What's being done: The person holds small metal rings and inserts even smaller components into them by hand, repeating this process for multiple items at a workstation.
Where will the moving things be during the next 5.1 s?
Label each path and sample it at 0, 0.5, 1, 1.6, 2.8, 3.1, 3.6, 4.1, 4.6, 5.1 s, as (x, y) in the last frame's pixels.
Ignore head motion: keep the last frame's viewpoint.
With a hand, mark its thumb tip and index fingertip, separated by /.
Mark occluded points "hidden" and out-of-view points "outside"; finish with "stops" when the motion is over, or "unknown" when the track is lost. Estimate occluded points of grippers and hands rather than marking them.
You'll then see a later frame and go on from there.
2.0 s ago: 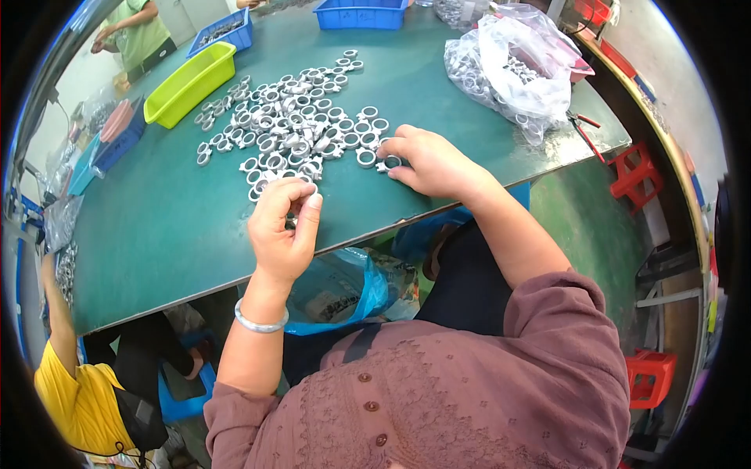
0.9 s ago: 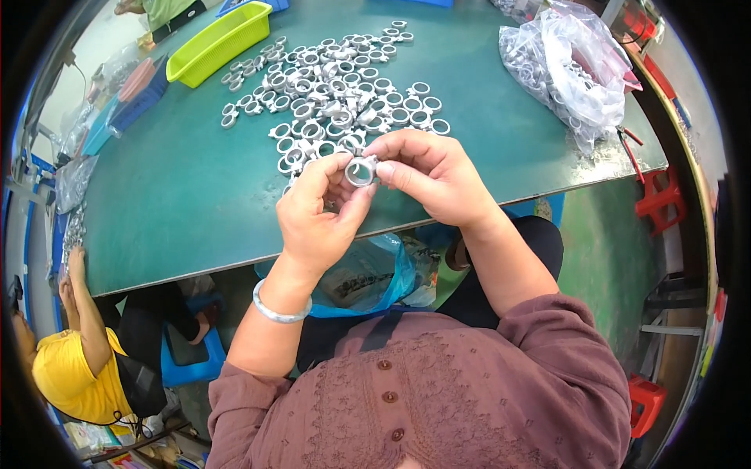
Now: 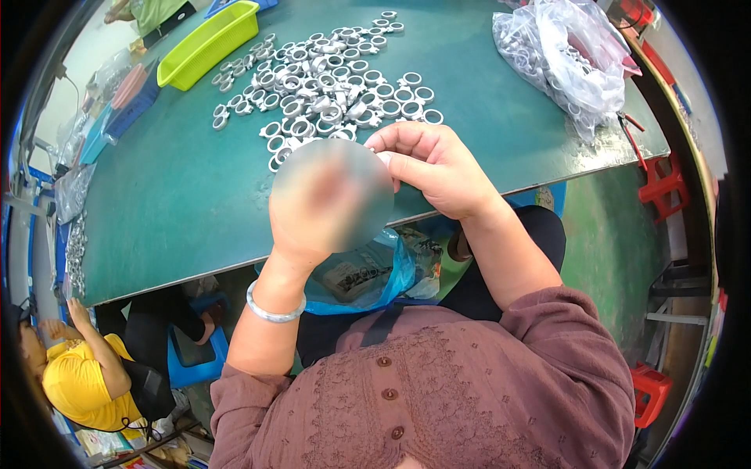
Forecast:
silver metal ring clamp: (358, 168) (361, 169) (363, 178) (350, 169) (367, 163) (371, 165) (378, 171) hidden hidden hidden
left hand: (357, 186)/(348, 149) (361, 189)/(352, 153) (372, 194)/(348, 175) (363, 182)/(335, 176) (383, 175)/(355, 164) (380, 178)/(356, 160) (387, 183)/(368, 161) (379, 183)/(368, 163) (373, 187)/(368, 174) (376, 189)/(371, 176)
right hand: (378, 158)/(367, 155) (380, 153)/(373, 157) (379, 154)/(362, 154) (375, 160)/(347, 148) (390, 150)/(361, 138) (393, 156)/(365, 139) (400, 157)/(378, 147) (590, 29)/(588, 25) (475, 76)/(470, 60) (419, 121)/(420, 105)

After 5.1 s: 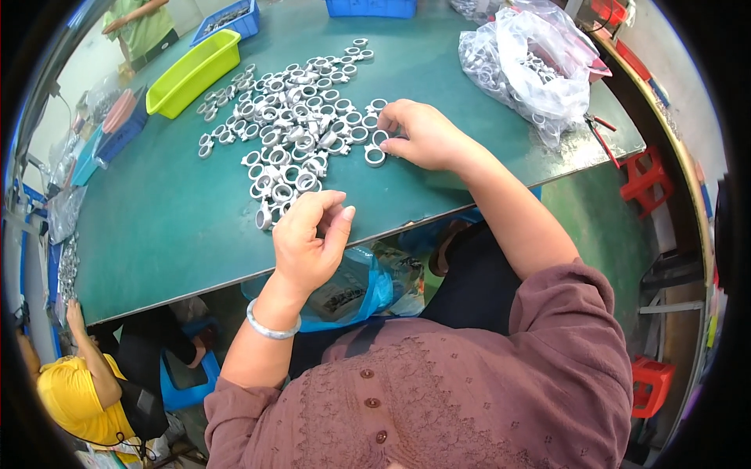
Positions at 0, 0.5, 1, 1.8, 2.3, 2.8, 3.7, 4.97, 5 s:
silver metal ring clamp: (381, 138) (317, 193) (310, 190) (320, 195) (327, 191) (324, 189) (327, 196) stops
left hand: (346, 210)/(340, 199) (328, 201)/(319, 174) (323, 204)/(309, 169) (332, 206)/(323, 175) (335, 209)/(321, 174) (330, 207)/(319, 172) (336, 212)/(298, 163) (313, 189)/(322, 170) (313, 188)/(323, 170)
right hand: (386, 145)/(387, 129) (337, 195)/(308, 174) (335, 193)/(316, 168) (339, 199)/(318, 175) (341, 176)/(328, 172) (343, 179)/(331, 171) (349, 192)/(334, 174) (405, 152)/(398, 128) (404, 152)/(398, 130)

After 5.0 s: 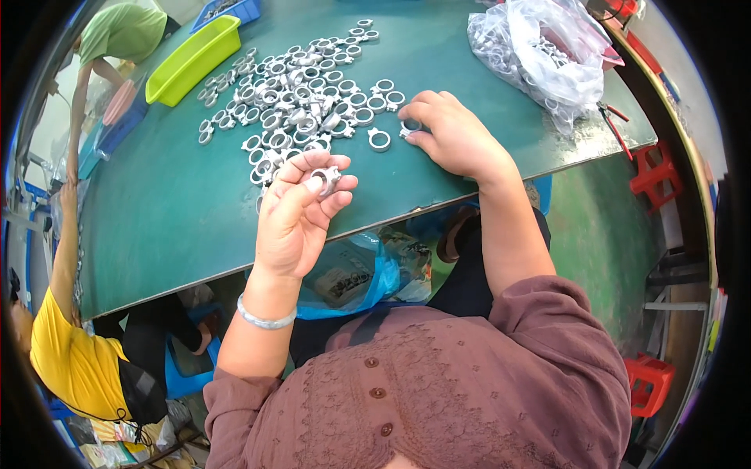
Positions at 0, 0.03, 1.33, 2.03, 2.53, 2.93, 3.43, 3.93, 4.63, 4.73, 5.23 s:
silver metal ring clamp: (324, 181) (325, 180) (325, 213) (316, 211) (309, 210) (308, 214) (309, 267) hidden hidden hidden hidden
silver metal ring clamp: (411, 125) (414, 125) (339, 166) (340, 172) (340, 177) (338, 182) (337, 246) hidden hidden hidden hidden
silver metal ring clamp: (379, 140) (379, 140) (379, 140) (379, 140) (379, 140) (379, 140) (379, 140) (381, 140) (328, 194) stops
left hand: (316, 173)/(326, 153) (316, 172)/(327, 153) (310, 169)/(337, 171) (332, 182)/(332, 166) (346, 198)/(323, 164) (344, 202)/(324, 169) (336, 256)/(336, 240) (353, 277)/(356, 254) (338, 212)/(323, 177) (340, 213)/(320, 178) (341, 216)/(315, 184)
right hand: (414, 135)/(407, 110) (414, 135)/(407, 111) (362, 158)/(344, 140) (363, 166)/(346, 152) (364, 167)/(347, 150) (362, 174)/(345, 151) (398, 117)/(385, 105) (380, 148)/(385, 127) (357, 203)/(335, 177) (355, 207)/(333, 181) (352, 196)/(337, 181)

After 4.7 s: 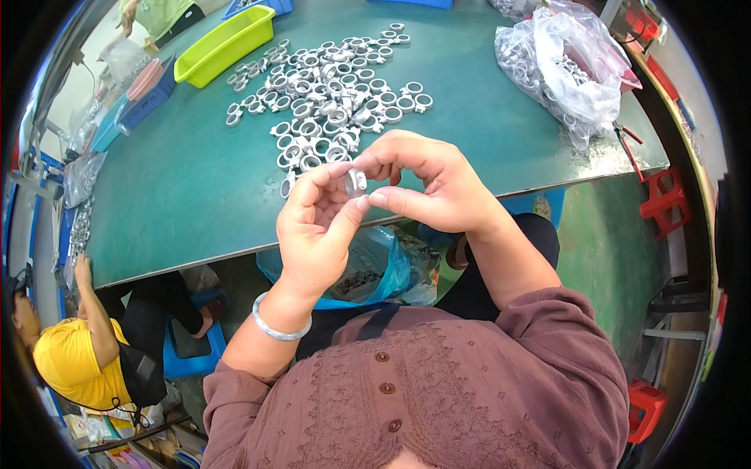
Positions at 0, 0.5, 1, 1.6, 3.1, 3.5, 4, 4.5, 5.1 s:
silver metal ring clamp: (356, 183) (355, 187) (356, 185) (357, 195) (324, 234) (327, 235) (333, 240) (334, 238) (329, 233)
left hand: (364, 201)/(348, 167) (364, 205)/(343, 172) (367, 208)/(347, 171) (365, 214)/(327, 160) (325, 188)/(338, 179) (329, 191)/(340, 180) (341, 194)/(346, 189) (335, 192)/(346, 183) (318, 188)/(344, 182)
right hand: (380, 196)/(362, 169) (378, 186)/(365, 169) (381, 184)/(369, 172) (393, 160)/(378, 141) (363, 172)/(344, 143) (364, 170)/(346, 147) (369, 164)/(348, 145) (369, 164)/(341, 149) (370, 171)/(344, 150)

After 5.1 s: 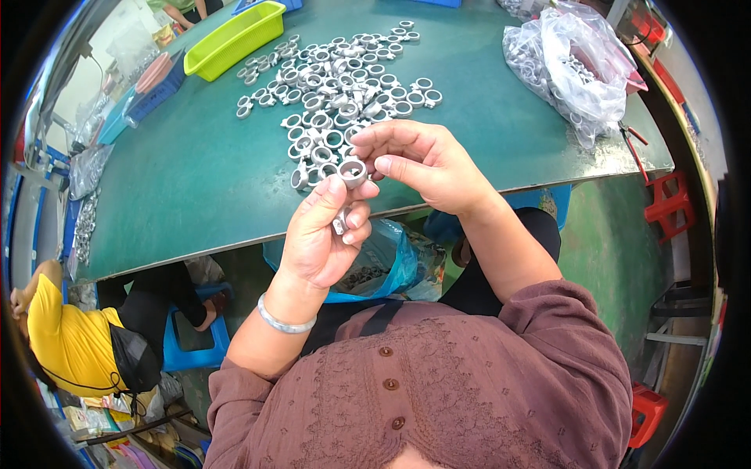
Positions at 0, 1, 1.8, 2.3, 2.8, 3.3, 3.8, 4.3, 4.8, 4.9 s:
silver metal ring clamp: (340, 222) (332, 217) (334, 217) (329, 219) (312, 232) (315, 247) (338, 236) stops
silver metal ring clamp: (352, 172) (355, 169) (351, 168) (453, 74) hidden hidden hidden hidden hidden hidden
left hand: (330, 178)/(355, 173) (326, 175)/(344, 169) (334, 179)/(346, 166) (328, 181)/(345, 169) (303, 191)/(325, 185) (308, 206)/(328, 202) (337, 192)/(354, 191) (332, 190)/(344, 192) (342, 194)/(344, 184) (354, 206)/(337, 180)
right hand: (381, 162)/(356, 141) (379, 167)/(373, 159) (374, 179)/(368, 164) (470, 89)/(475, 80) (518, 62)/(521, 44) (362, 188)/(370, 166) (365, 197)/(352, 171) (371, 185)/(354, 168) (374, 190)/(360, 174) (374, 192)/(359, 177)

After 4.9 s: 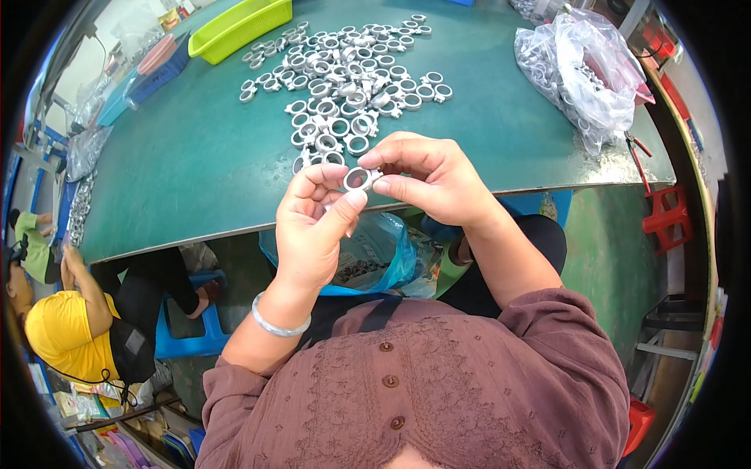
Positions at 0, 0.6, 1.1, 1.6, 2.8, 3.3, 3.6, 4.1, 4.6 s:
silver metal ring clamp: (338, 228) (326, 213) (323, 214) hidden hidden hidden hidden hidden hidden
silver metal ring clamp: (359, 179) (356, 183) (352, 187) (348, 250) hidden hidden hidden hidden hidden
silver metal ring clamp: (358, 144) (358, 144) (358, 144) (358, 144) (349, 170) (354, 178) stops
left hand: (359, 198)/(342, 169) (361, 203)/(343, 168) (361, 204)/(344, 176) (357, 259)/(346, 241) (364, 188)/(352, 147) (363, 193)/(353, 155) (364, 192)/(350, 156) (370, 195)/(359, 158) (372, 197)/(357, 153)
right hand: (380, 184)/(366, 168) (379, 186)/(361, 155) (375, 181)/(352, 153) (377, 155)/(363, 134) (371, 179)/(357, 158) (377, 174)/(359, 154) (376, 172)/(362, 155) stops

